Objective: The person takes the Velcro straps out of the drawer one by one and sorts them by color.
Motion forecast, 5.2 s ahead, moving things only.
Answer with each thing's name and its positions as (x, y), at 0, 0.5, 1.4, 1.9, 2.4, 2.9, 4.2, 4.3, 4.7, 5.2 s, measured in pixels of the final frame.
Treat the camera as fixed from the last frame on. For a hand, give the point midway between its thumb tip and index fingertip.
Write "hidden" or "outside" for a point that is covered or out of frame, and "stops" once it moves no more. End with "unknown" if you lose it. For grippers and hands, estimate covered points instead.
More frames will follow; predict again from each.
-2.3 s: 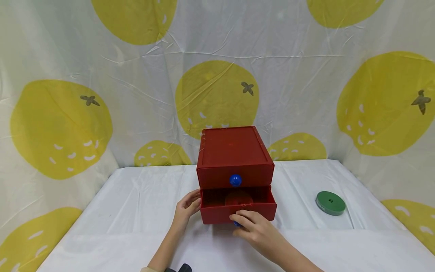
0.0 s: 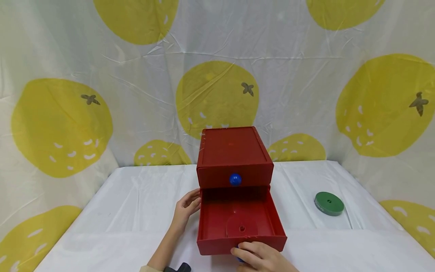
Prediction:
red Velcro strap roll: (241, 226) (241, 226) (241, 226) (241, 226) (241, 226) (241, 227) (244, 219) (245, 217) (250, 213) (258, 209)
right hand: outside outside (239, 247) (239, 223) (239, 233) (240, 240) (242, 232) (243, 230) (247, 225) (254, 220)

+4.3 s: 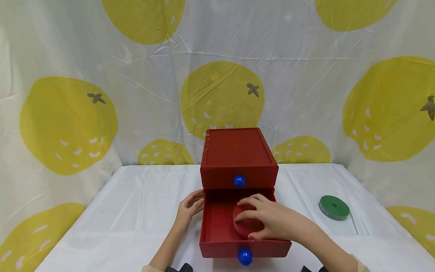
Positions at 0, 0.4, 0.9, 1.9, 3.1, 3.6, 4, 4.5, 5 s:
red Velcro strap roll: (249, 220) (253, 216) (262, 212) (291, 211) (316, 223) (325, 227) (335, 228) (342, 231) (347, 233)
right hand: (246, 232) (251, 227) (258, 223) (288, 224) (313, 233) (321, 234) (329, 233) (339, 235) (342, 233)

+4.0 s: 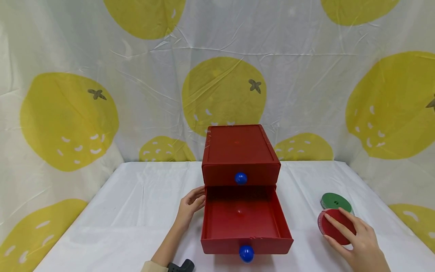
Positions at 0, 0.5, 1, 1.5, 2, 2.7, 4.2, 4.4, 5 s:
red Velcro strap roll: (336, 226) (344, 229) (348, 231) (352, 230) stops
right hand: (330, 231) (340, 233) (344, 230) (347, 227) (347, 226) (345, 226) (339, 232) (334, 231) (323, 229)

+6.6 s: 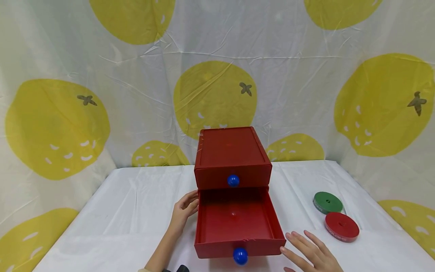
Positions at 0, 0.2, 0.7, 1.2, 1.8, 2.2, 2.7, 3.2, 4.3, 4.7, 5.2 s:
red drawer with blue knob: (239, 230) (239, 230) (239, 230) (239, 229) (239, 225) (238, 222) (237, 218) (235, 211) (234, 204) (234, 200) (233, 199)
right hand: (287, 266) outside outside outside (268, 257) (269, 251) (267, 244) (263, 233) (258, 216) (256, 212) (256, 210)

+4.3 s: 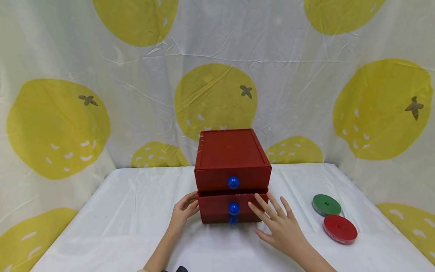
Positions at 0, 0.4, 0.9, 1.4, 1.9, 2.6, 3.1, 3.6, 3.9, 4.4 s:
right hand: (257, 218) (256, 214) (255, 211) (251, 215) (240, 224) (237, 228) (235, 226) (234, 228) (236, 233) (238, 241)

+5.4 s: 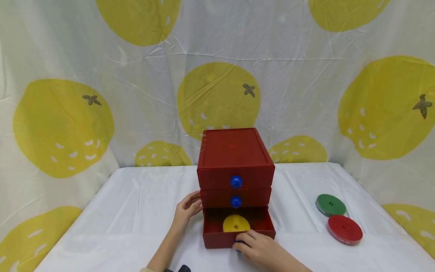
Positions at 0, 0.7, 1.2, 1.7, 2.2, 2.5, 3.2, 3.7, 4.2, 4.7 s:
red drawer with blue knob: (239, 232) (240, 240) (240, 245) stops
yellow Velcro strap roll: (236, 224) (236, 224) (236, 224) (236, 224) (236, 224) (236, 224) (236, 224) (237, 244) (236, 240) (236, 240)
right hand: (241, 263) outside outside unknown

